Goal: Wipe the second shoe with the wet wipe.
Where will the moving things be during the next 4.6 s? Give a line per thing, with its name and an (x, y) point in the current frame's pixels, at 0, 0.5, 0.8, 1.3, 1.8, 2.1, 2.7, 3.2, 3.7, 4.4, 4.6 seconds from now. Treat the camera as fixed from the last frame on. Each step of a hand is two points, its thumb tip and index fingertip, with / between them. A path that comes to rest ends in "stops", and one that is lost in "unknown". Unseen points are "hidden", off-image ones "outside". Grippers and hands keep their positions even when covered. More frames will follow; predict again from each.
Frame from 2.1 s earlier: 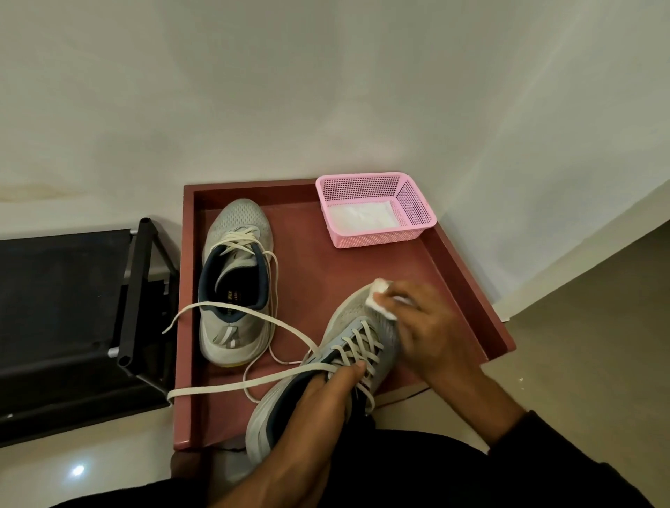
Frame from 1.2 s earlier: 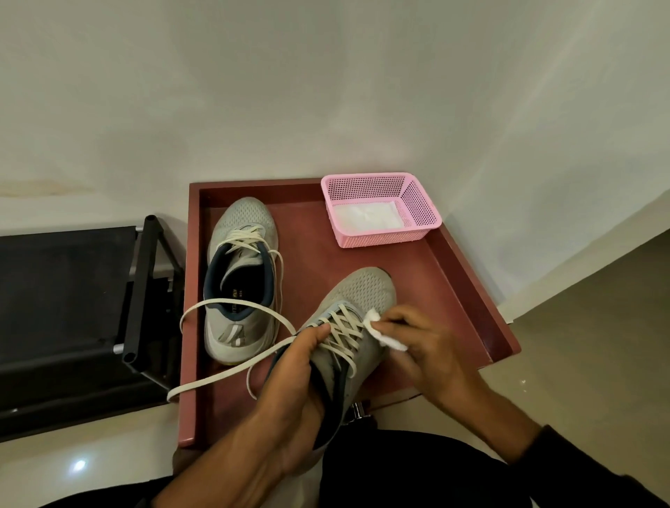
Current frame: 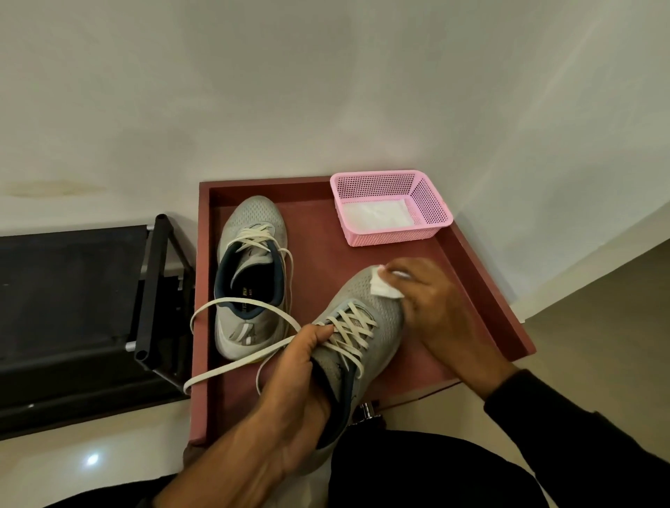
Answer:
grey sneaker with white laces: (345, 351) (343, 353) (346, 354) (345, 354) (345, 351) (341, 347) (333, 343) (321, 336) (316, 347) (310, 356) (309, 352)
white wet wipe: (384, 284) (355, 306) (369, 301) (365, 304) (401, 294) (383, 270) (407, 266) (424, 264) (416, 273) (387, 288) (390, 283)
left hand: (339, 331)/(369, 328) (339, 330)/(368, 327) (344, 329)/(376, 328) (342, 331)/(370, 328) (338, 332)/(368, 331) (339, 335)/(364, 330) (370, 357)/(380, 356) (388, 364)/(390, 323) (387, 377)/(393, 327) (379, 345)/(389, 347) (371, 347)/(380, 351)
right hand: (395, 283)/(386, 269) (379, 304)/(357, 287) (382, 301)/(364, 288) (380, 304)/(363, 291) (413, 295)/(402, 279) (389, 271)/(380, 254) (413, 265)/(402, 259) (427, 263)/(421, 243) (430, 280)/(412, 263) (400, 289)/(376, 278) (410, 286)/(385, 273)

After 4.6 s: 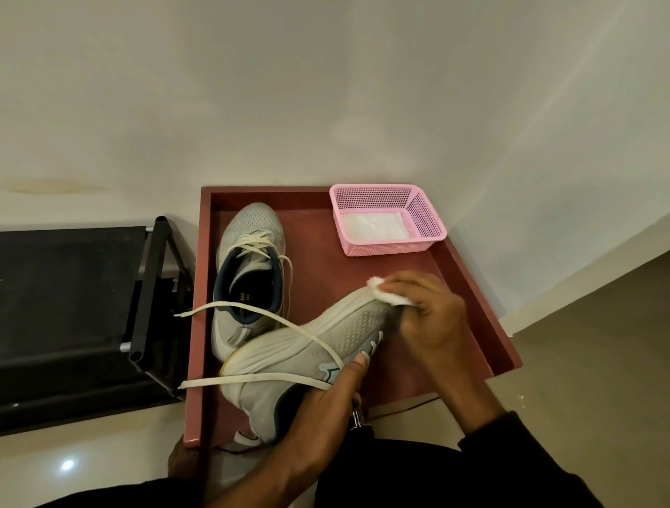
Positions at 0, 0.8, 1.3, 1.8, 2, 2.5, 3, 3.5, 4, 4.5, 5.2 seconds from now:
grey sneaker with white laces: (306, 358) (305, 354) (360, 377) (338, 388) (341, 389) (333, 386) (334, 387) (333, 388) (346, 388) (335, 387) (347, 393)
white wet wipe: (386, 293) (376, 311) (368, 308) (366, 311) (372, 313) (378, 314) (376, 313) (374, 313) (389, 316) (379, 313) (375, 312)
left hand: (367, 355)/(374, 359) (376, 362)/(380, 339) (380, 364)/(400, 348) (311, 314)/(301, 341) (338, 322)/(315, 302) (374, 301)/(372, 280) (361, 262)/(350, 285) (336, 242)/(316, 257) (396, 283)/(394, 299) (420, 484)/(401, 482) (349, 346)/(357, 361)
right hand: (405, 297)/(382, 284) (389, 322)/(364, 298) (372, 311)/(353, 299) (370, 315)/(354, 305) (375, 314)/(363, 303) (383, 315)/(372, 312) (383, 316)/(374, 316) (381, 316)/(373, 311) (385, 313)/(376, 319) (373, 314)/(366, 305) (378, 314)/(367, 302)

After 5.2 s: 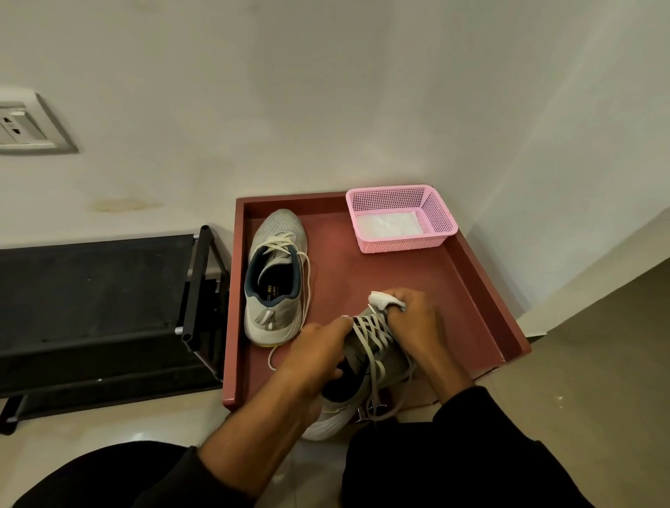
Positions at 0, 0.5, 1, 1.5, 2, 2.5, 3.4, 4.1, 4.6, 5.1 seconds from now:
grey sneaker with white laces: (356, 368) (360, 367) (362, 362) (354, 335) (339, 323) (329, 325) (326, 319) (325, 318) (325, 323) (329, 333)
white wet wipe: (384, 301) (384, 301) (384, 302) (398, 283) (394, 288) (374, 305) (378, 313) (376, 320) (384, 301) (352, 320)
left hand: (351, 322)/(360, 336) (360, 347)/(368, 343) (345, 333)/(364, 324) (346, 295)/(371, 306) (374, 316)/(374, 334) (371, 333)/(373, 351) (353, 335)/(374, 329) (342, 329)/(374, 318) (353, 336)/(373, 347) (370, 366)/(364, 380)
right hand: (387, 302)/(377, 292) (388, 304)/(377, 293) (387, 305)/(375, 294) (404, 289)/(394, 269) (408, 293)/(388, 272) (386, 313)/(365, 293) (395, 316)/(372, 305) (391, 315)/(375, 307) (397, 308)/(372, 291) (375, 321)/(339, 309)

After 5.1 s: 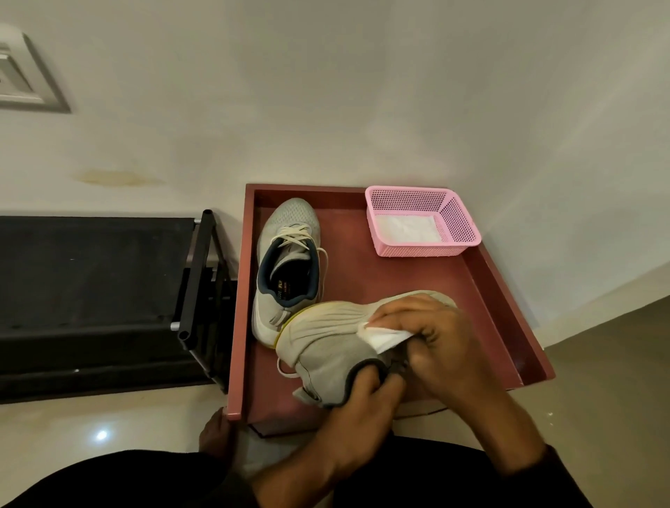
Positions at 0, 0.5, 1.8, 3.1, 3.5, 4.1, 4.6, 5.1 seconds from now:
grey sneaker with white laces: (352, 347) (355, 343) hidden (355, 349) (350, 347) (343, 346) (340, 340) (340, 337)
white wet wipe: (382, 336) (369, 320) (328, 337) (390, 314) (370, 321) (399, 299) (403, 288) (441, 287)
left hand: (397, 387)/(391, 403) (405, 371)/(412, 384) unknown
right hand: (407, 339)/(370, 323) (391, 322)/(360, 303) (360, 328)/(326, 313) (404, 316)/(381, 303) (378, 321)/(358, 310) (412, 305)/(394, 284) (420, 293)/(409, 273) (445, 292)/(441, 276)

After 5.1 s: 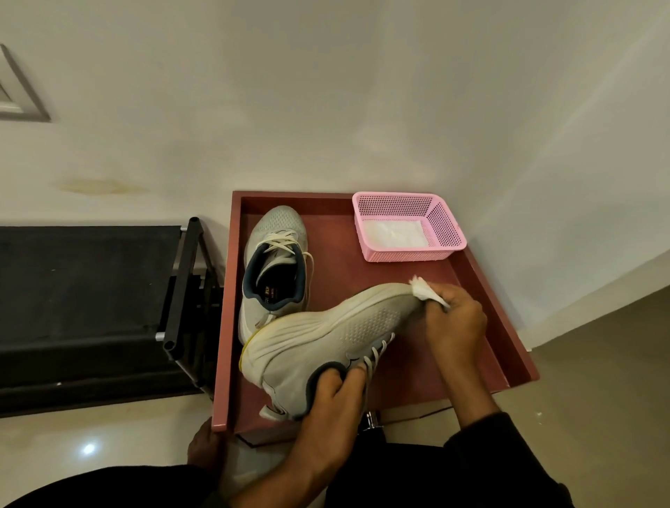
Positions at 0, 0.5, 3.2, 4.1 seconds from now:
grey sneaker with white laces: (326, 345) (324, 345) (322, 334) (347, 339)
white wet wipe: (427, 291) (351, 311) (396, 314) (413, 298)
left hand: (367, 355)/(366, 382) (369, 359)/(359, 381) (372, 341)/(353, 368) (358, 326)/(381, 317)
right hand: (431, 297)/(427, 280) (355, 306)/(338, 300) (416, 330)/(385, 297) (407, 301)/(404, 282)

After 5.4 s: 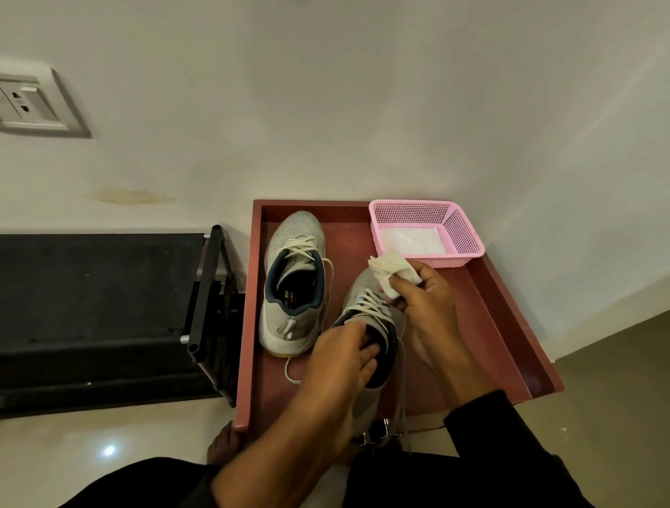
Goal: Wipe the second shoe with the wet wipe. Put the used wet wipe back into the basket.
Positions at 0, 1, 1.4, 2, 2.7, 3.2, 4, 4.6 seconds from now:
grey sneaker with white laces: (368, 335) (355, 352) stops
white wet wipe: (392, 271) (397, 255) (391, 254) (387, 271) (388, 268) (377, 265) (409, 227) (404, 242)
left hand: (364, 324)/(370, 319) (395, 260)/(399, 242) (391, 259)/(401, 254) (367, 251)/(377, 252) (366, 262)/(364, 245) (365, 240)/(379, 248) (394, 220)/(382, 204) (393, 235)/(387, 235)
right hand: (389, 278)/(390, 262) (400, 265)/(388, 258) (397, 265)/(388, 258) (396, 265)/(394, 255) (409, 258)/(403, 251) (377, 272)/(387, 249) (426, 227)/(423, 216) (415, 240)/(410, 237)

